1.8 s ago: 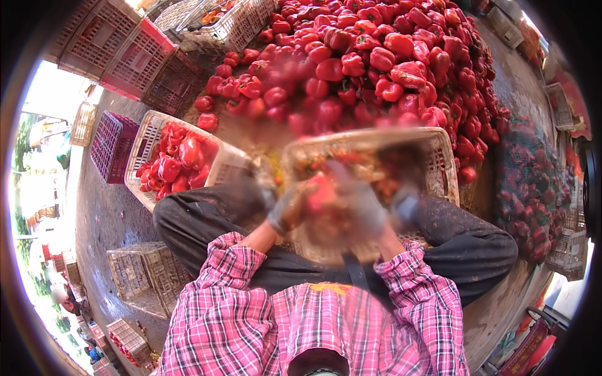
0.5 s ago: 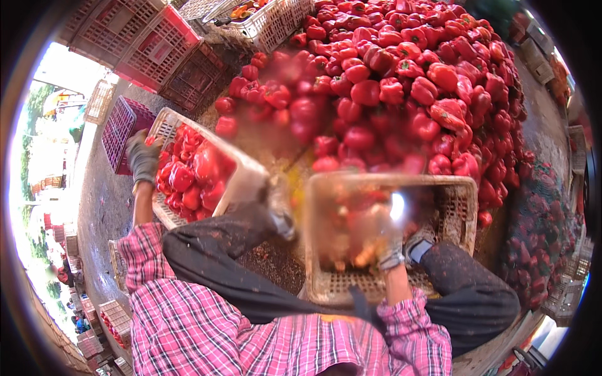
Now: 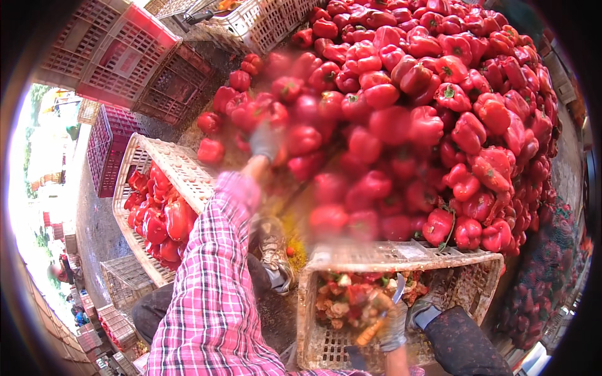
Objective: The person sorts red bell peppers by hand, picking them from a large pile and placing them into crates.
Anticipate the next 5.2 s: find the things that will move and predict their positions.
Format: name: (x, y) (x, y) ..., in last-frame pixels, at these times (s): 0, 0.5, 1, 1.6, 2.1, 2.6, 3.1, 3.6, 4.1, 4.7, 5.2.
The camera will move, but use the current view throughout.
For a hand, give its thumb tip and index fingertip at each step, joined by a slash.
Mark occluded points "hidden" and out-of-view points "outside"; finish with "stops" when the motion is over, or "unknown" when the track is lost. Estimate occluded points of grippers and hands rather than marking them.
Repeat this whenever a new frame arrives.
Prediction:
curved knife: (396, 293) (410, 288) (409, 281) (409, 275) (394, 293) (385, 296) (367, 296) (346, 296) (359, 308) (377, 324) (407, 299)
red bell pepper: (273, 118) (329, 241) (332, 319) (130, 197) hidden hidden hidden hidden hidden hidden hidden
red bell pepper with green stem: hidden hidden hidden hidden hidden (248, 117) (313, 261) (329, 300) (321, 291) (338, 343) (369, 290)
left hand: (281, 129)/(269, 121) (296, 254)/(298, 247) (308, 331)/(314, 325) (128, 217)/(122, 195) (210, 141)/(207, 136) (255, 123)/(236, 109) (320, 288)/(316, 242) (336, 317)/(326, 287) (321, 296)/(311, 269) (332, 363)/(350, 325) (349, 311)/(350, 276)
right hand: (380, 297)/(374, 295) (381, 292)/(385, 285) (349, 320)/(347, 314) (394, 280)/(399, 275) (378, 297)/(376, 301) (368, 304)/(367, 298) (349, 307)/(355, 285) (345, 314)/(347, 295) (344, 308)/(339, 302) (344, 352)/(358, 310) (394, 303)/(388, 286)

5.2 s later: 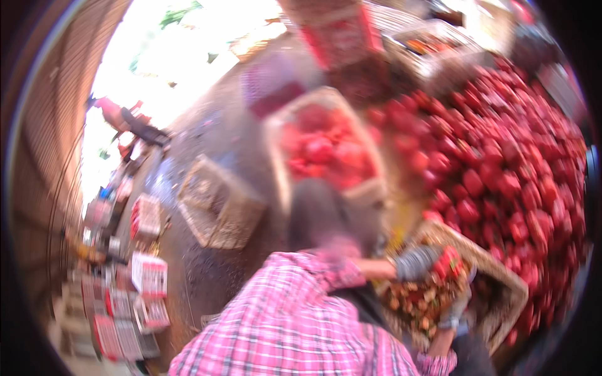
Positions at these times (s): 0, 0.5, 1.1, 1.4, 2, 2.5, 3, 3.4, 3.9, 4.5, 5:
curved knife: (469, 279) (468, 279) (468, 266) (466, 261) (471, 259) (475, 257) (474, 260) (473, 263) (472, 267) (424, 253) (447, 266)
red bell pepper with green stem: (449, 263) (452, 265) (445, 272) (442, 270) (442, 255) (437, 268) (433, 266) (434, 270) (432, 232) (422, 247) (428, 253)
left hand: (428, 276)/(442, 248) (434, 281)/(444, 258) (456, 250)/(461, 244) (458, 250)/(462, 243) (454, 237)/(457, 230) (448, 247)/(452, 243) (436, 238)/(442, 239) (428, 263)/(435, 257) (421, 226)/(433, 215) (413, 238)/(417, 237) (418, 246)/(424, 245)
right hand: (462, 277)/(461, 266) (462, 270)/(453, 262) (451, 269)/(456, 256) (449, 268)/(459, 252) (422, 255)/(434, 242) (431, 263)/(442, 249) (440, 273)/(448, 259) (448, 271)/(447, 267) (466, 262)/(459, 255) (420, 266)/(424, 262) (443, 259)/(446, 256)

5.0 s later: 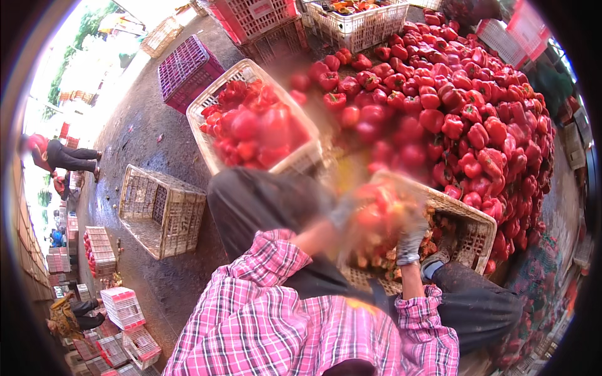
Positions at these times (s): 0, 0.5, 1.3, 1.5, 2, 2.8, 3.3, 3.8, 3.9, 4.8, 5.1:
curved knife: (402, 215) (424, 222) (426, 235) (429, 241) (425, 240) (418, 238) (407, 230) (412, 223) (411, 224) (414, 232) (411, 232)
red bell pepper with green stem: (378, 207) (217, 65) hidden hidden hidden hidden hidden hidden hidden hidden hidden
left hand: (367, 202)/(373, 200) (229, 80)/(221, 62) (256, 104)/(249, 95) (251, 102)/(248, 96) (220, 116)/(214, 115) (245, 103)/(247, 99) (295, 132)/(295, 128) (247, 168)/(243, 167) (251, 175)/(246, 173) (251, 127)/(241, 115) (222, 99)/(213, 89)
right hand: (396, 210)/(398, 206) (408, 221)/(412, 219) (407, 242)/(416, 233) (403, 238)/(412, 228) (398, 233)/(405, 225) (399, 241)/(405, 235) (396, 232)/(401, 228) (398, 225)/(400, 220) (398, 226)/(400, 222) (396, 229)/(397, 228) (407, 235)/(407, 235)

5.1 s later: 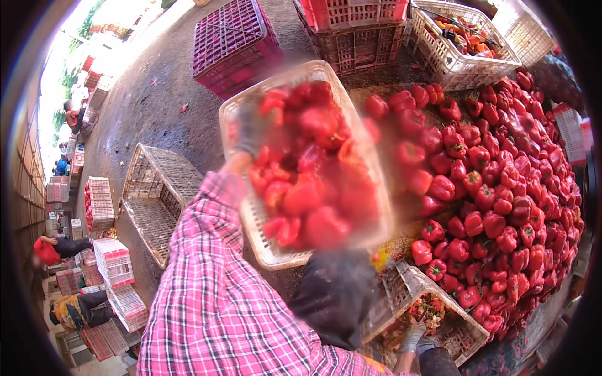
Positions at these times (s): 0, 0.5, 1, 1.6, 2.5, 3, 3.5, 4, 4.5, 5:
curved knife: (425, 325) (421, 328) (416, 331) (421, 330) (426, 340) (430, 346) (429, 339) (430, 339) stops
red bell pepper: (371, 130) (371, 130) (371, 130) (380, 140) (445, 359) (412, 370) (413, 357) (422, 354) (417, 352) (424, 345)
left hand: (276, 112)/(266, 94) (248, 134)/(246, 113) (366, 106)/(358, 113) (370, 131)/(365, 125) (433, 331)/(443, 312) (401, 354)/(418, 341) (399, 349)/(419, 330) (413, 336)/(424, 320) (398, 351)/(419, 344) (420, 329)/(425, 315)
right hand: (421, 323)/(420, 319) (414, 325)/(413, 323) (409, 326)/(401, 321) (418, 322)/(414, 317) (392, 337)/(403, 328) (408, 357)/(428, 330) (402, 351)/(425, 333) (416, 340)/(427, 323) (427, 330)/(423, 327) (422, 347)/(419, 340)

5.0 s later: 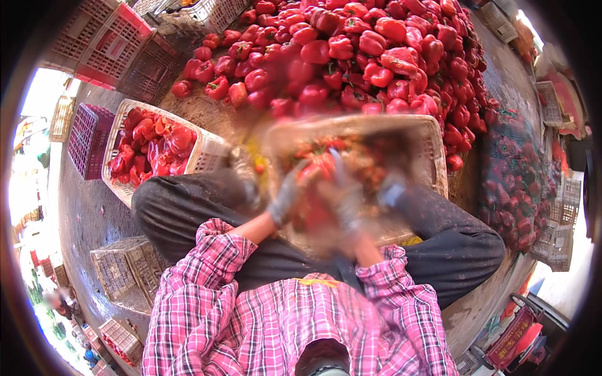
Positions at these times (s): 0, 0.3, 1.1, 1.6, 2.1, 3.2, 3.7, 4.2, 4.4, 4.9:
curved knife: (337, 164) (337, 165) (362, 177) (358, 177) (338, 153) hidden hidden (346, 182) (329, 187) (333, 171)
red bell pepper: (316, 173) (310, 186) hidden hidden hidden hidden hidden hidden hidden hidden
red bell pepper: (282, 107) (282, 107) (282, 107) (277, 108) (314, 161) (311, 174) (311, 178) (308, 170) (306, 179) (315, 189)
left hand: (320, 172)/(320, 159) (299, 160)/(315, 165) (245, 113)/(239, 102) (273, 118)/(269, 103) (299, 178)/(305, 133) (308, 190)/(298, 157) (307, 194)/(298, 156) (302, 163)/(302, 158) (313, 179)/(309, 169) (318, 201)/(316, 174)
right hand: (329, 180)/(324, 179) (327, 182)/(323, 176) (345, 182)/(347, 181) (339, 183)/(340, 178) (311, 180)/(328, 144) (315, 214)/(325, 200) (313, 203)/(323, 197) (329, 183)/(332, 177) (309, 192)/(320, 186) (315, 201)/(316, 190)

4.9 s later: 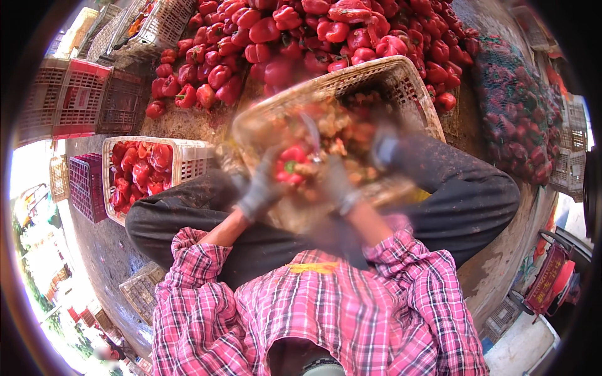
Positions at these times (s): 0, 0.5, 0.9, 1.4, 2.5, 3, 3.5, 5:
curved knife: (313, 141) (315, 157) (320, 157) (311, 163) (342, 143) (342, 139) hidden (322, 133)
red bell pepper: (293, 165) (285, 156) (301, 164) (291, 172) (217, 164) hidden hidden hidden
red bell pepper: (255, 110) (255, 110) (255, 110) (255, 110) (255, 110) (255, 110) (245, 102) (297, 160)
left hand: (302, 176)/(292, 150) (291, 174)/(280, 139) (298, 186)/(297, 150) (296, 187)/(298, 157) (213, 164)/(211, 150) (231, 124)/(226, 107) (254, 100)/(255, 91) (282, 160)/(293, 144)
right hand: (303, 177)/(301, 165) (301, 170)/(297, 160) (296, 167)/(293, 162) (296, 190)/(301, 174) (315, 142)/(319, 135) (330, 158)/(333, 149) (326, 154)/(327, 150) (301, 169)/(300, 152)

